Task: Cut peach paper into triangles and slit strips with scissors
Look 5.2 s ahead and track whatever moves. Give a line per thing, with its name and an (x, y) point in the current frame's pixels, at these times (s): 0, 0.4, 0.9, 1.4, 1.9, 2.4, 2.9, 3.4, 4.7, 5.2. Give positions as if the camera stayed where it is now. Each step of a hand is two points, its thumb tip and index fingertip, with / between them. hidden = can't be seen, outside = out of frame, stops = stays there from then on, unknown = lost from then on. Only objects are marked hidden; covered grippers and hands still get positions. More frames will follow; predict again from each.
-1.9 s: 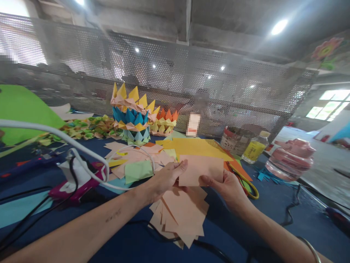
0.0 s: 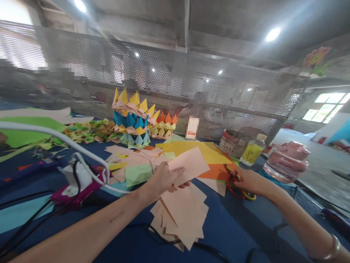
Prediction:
peach paper sheet: (188, 166) (185, 161) (179, 154) (186, 159) (187, 159) (187, 159) (188, 161) (188, 160) (191, 166) (193, 169)
red and yellow scissors: (238, 182) (232, 171) (220, 181) (220, 185) (219, 185) (219, 185) (220, 186) stops
left hand: (188, 168)/(188, 171) (185, 163)/(186, 166) (180, 158)/(180, 156) (187, 162)/(188, 162) (187, 163)/(189, 161) (188, 163)/(190, 161) (189, 164)/(190, 164) (189, 165)/(191, 163) (194, 168)/(196, 168) (196, 171)/(197, 173)
right hand: (236, 181)/(235, 179) (221, 168)/(221, 161) (210, 177)/(210, 181) (210, 181)/(215, 193) (210, 181)/(214, 193) (209, 182)/(211, 192) (208, 181)/(208, 190) (201, 183)/(210, 188) (205, 182)/(211, 194) (206, 181)/(217, 205)

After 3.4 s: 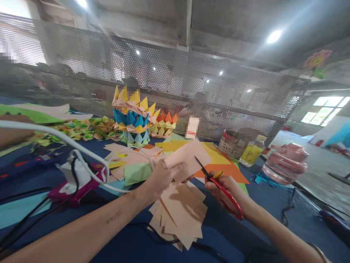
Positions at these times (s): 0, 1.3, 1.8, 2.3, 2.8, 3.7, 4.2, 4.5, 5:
peach paper sheet: (188, 160) (191, 166) (193, 169) (192, 170) (192, 171) (192, 174) (191, 178) (191, 180) (187, 174)
red and yellow scissors: (218, 186) (216, 188) (218, 189) (218, 189) (217, 189) (218, 190) (220, 190) (221, 190) (226, 172)
left hand: (189, 164)/(191, 163) (194, 168)/(196, 168) (196, 171)/(197, 173) (196, 172)/(198, 177) (197, 172)/(199, 174) (198, 177)/(201, 175) (200, 180)/(204, 181) (198, 180)/(202, 181) (194, 173)/(193, 178)
right hand: (201, 183)/(209, 188) (205, 182)/(211, 194) (206, 181)/(216, 205) (204, 181)/(212, 199) (204, 183)/(209, 196) (205, 183)/(213, 202) (206, 181)/(213, 202) (205, 180)/(212, 199) (223, 171)/(224, 166)

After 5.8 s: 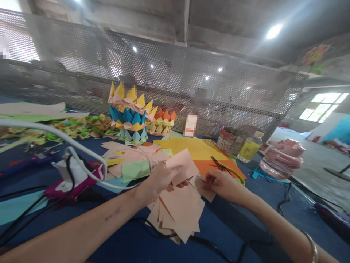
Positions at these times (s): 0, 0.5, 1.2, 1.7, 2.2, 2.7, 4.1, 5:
peach paper sheet: (182, 167) (181, 168) (193, 181) (187, 170) (188, 172) (194, 199) hidden hidden
peach paper offcut: (205, 188) (205, 188) (162, 155) (159, 157) hidden hidden hidden hidden
left hand: (186, 165)/(187, 173) (187, 167)/(188, 175) (194, 179)/(195, 189) (190, 169)/(186, 172) (182, 162)/(180, 158) (182, 166)/(186, 168) (181, 177)/(184, 179) (183, 185)/(189, 185)
right hand: (206, 184)/(208, 185) (201, 188)/(203, 184) (171, 151)/(169, 144) (193, 143)/(190, 156) (194, 168)/(198, 166) (201, 189)/(195, 179) (194, 176)/(196, 177) (174, 139)/(175, 137)

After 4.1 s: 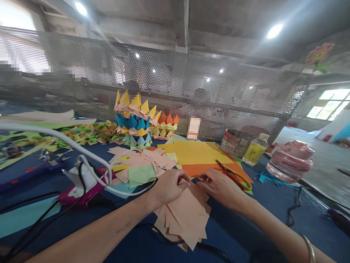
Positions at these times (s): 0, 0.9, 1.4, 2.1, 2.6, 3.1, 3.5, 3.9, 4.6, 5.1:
stack of peach paper squares: (183, 216) (183, 216) (183, 216) (183, 216) (183, 216) (183, 212) (183, 212) (183, 212) (188, 200) (207, 167)
yellow paper scraps: (170, 148) (175, 148) (165, 147) stops
left hand: (186, 182)/(189, 184) (188, 190)/(194, 190) (187, 191)/(193, 191) (187, 191)/(193, 190) (184, 189)/(190, 191) (172, 180)/(185, 172) (178, 178)/(185, 173) (178, 175)/(185, 173) (193, 166)/(191, 171) (189, 162)/(185, 159)
right hand: (199, 181)/(201, 182) (178, 143)/(179, 141) (165, 138)/(167, 136) (164, 148)/(164, 146) (191, 182)/(198, 182) (187, 213)/(196, 186) (192, 218)/(195, 187) (191, 216)/(195, 181) (199, 199)/(200, 196) (215, 167)/(213, 164)

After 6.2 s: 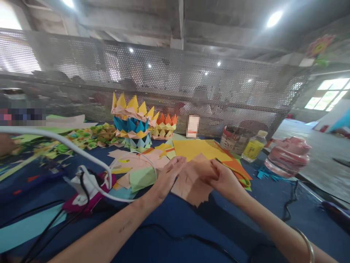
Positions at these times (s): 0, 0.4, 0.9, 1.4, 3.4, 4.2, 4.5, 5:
left hand: (184, 160)/(187, 161) (182, 159)/(188, 163) (182, 160)/(189, 165) (189, 181)/(187, 165) (190, 178)/(192, 172) (189, 180)/(193, 174) (191, 175)/(192, 170) (193, 174)/(192, 176)
right hand: (202, 178)/(205, 172) (204, 174)/(204, 162) (196, 176)/(197, 167) (198, 176)/(202, 163) (199, 187)/(200, 165) (202, 180)/(198, 165) (198, 176)/(201, 178) (197, 174)/(198, 176)

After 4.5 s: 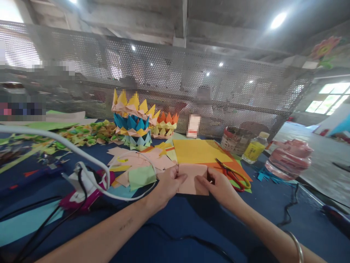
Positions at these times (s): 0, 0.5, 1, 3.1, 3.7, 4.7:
stack of peach paper squares: (193, 179) (194, 178) (193, 177) (192, 172) (192, 177) (190, 172)
left hand: (191, 174)/(192, 169) (193, 174)/(192, 175) (186, 179)/(191, 171) (185, 168)/(187, 175) (186, 175)/(189, 173) (191, 173)/(188, 175)
right hand: (198, 176)/(201, 178) (197, 174)/(198, 176) (199, 179)/(200, 173) (200, 175)/(198, 171) (198, 180)/(194, 178) (199, 175)/(202, 182)

